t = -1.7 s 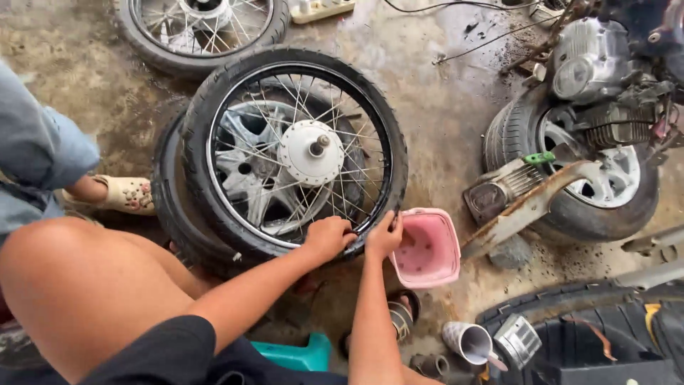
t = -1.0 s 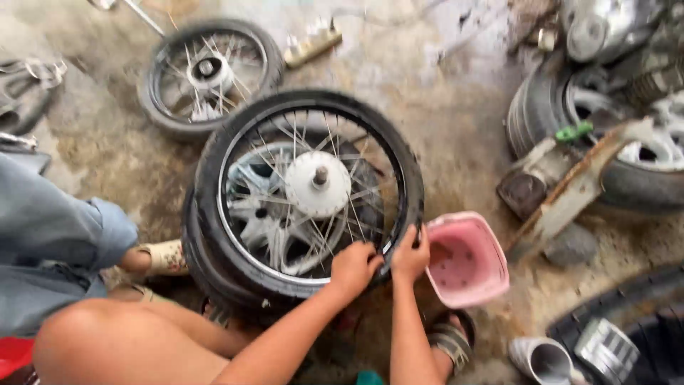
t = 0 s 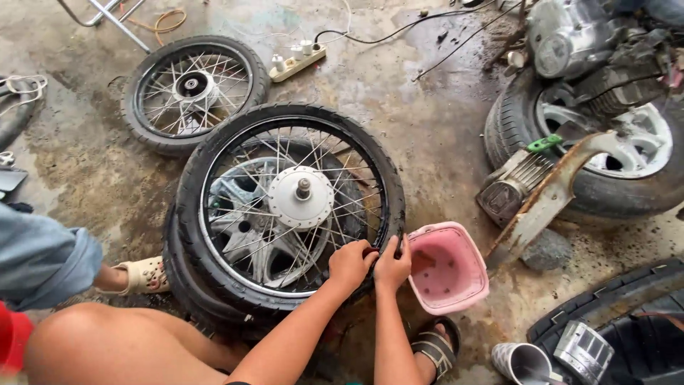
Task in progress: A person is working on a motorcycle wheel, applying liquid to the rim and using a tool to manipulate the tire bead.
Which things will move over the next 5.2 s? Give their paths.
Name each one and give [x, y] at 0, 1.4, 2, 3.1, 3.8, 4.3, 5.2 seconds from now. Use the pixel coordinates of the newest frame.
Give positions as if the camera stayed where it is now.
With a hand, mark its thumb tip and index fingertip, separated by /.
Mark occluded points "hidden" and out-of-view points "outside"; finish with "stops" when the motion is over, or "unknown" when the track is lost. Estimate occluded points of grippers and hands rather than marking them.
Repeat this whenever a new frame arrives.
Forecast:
left hand: [376, 253]/[371, 252] [369, 267]/[363, 266] [372, 262]/[370, 264] [373, 261]/[373, 262] [380, 254]/[377, 251] [375, 264]/[371, 267] [379, 257]/[371, 263]

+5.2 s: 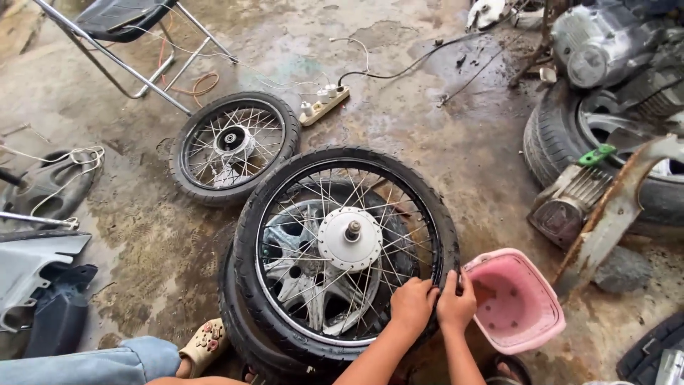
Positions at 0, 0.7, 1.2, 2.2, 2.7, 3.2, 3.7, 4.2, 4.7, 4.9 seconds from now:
left hand: [435, 290]/[428, 297] [430, 300]/[420, 302] [434, 295]/[425, 297] [434, 295]/[425, 301] [435, 290]/[425, 291] [441, 290]/[436, 284] [440, 289]/[436, 282] [430, 293]/[425, 286] [426, 295]/[422, 288] [431, 283]/[425, 279]

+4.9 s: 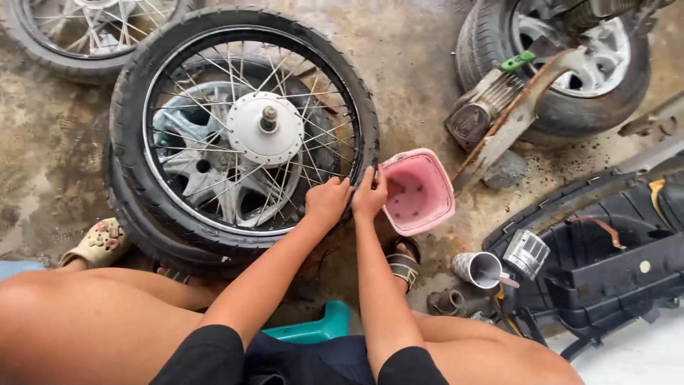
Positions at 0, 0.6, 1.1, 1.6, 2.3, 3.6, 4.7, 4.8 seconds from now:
small metal tool: [351, 185] [349, 198] [352, 190] [350, 193] [346, 196] hidden [352, 193] [349, 201]
left hand: [352, 188]/[347, 184] [349, 201]/[347, 195] [354, 194]/[348, 194] [352, 197]/[347, 194] [346, 200]/[337, 204] [357, 190]/[344, 194] [353, 198]/[342, 202] [351, 206]/[339, 209]

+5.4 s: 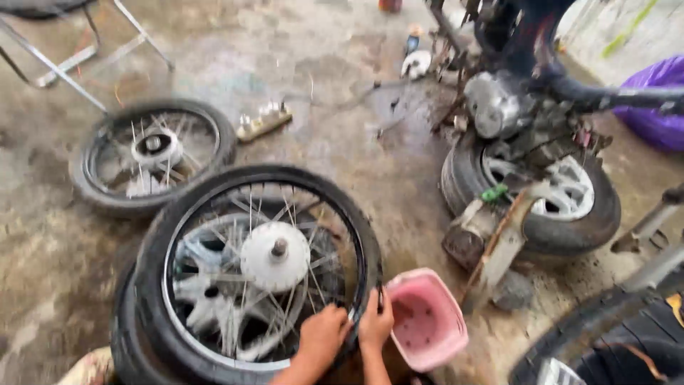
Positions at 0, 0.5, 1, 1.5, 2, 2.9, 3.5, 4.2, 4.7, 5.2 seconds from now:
left hand: [351, 323]/[340, 327] [356, 322]/[342, 326] [353, 319]/[343, 322] [353, 327]/[340, 333] [352, 332]/[342, 335] [359, 318]/[349, 321] [362, 312]/[354, 316] [356, 327]/[348, 333] [357, 322]/[351, 328] [359, 320]/[352, 325]
right hand: [375, 292]/[381, 288] [370, 301]/[380, 292] [382, 302]/[386, 321] [377, 294]/[383, 290] [375, 295]/[383, 292] [377, 293]/[385, 291] stops

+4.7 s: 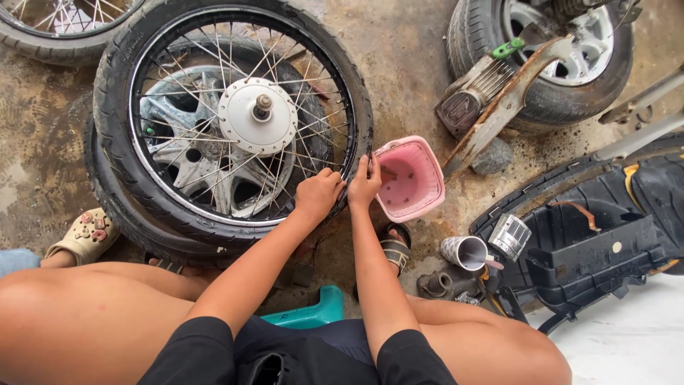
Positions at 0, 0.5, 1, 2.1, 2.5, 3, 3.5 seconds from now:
small metal tool: [343, 180] [345, 176] [347, 171] [350, 168] [348, 174] [351, 167] hidden
left hand: [342, 182]/[336, 187] [344, 180]/[336, 184] [347, 174]/[340, 178] [351, 171]/[343, 174] [347, 177]/[339, 180] [351, 169]/[343, 173] [350, 164]/[341, 168]

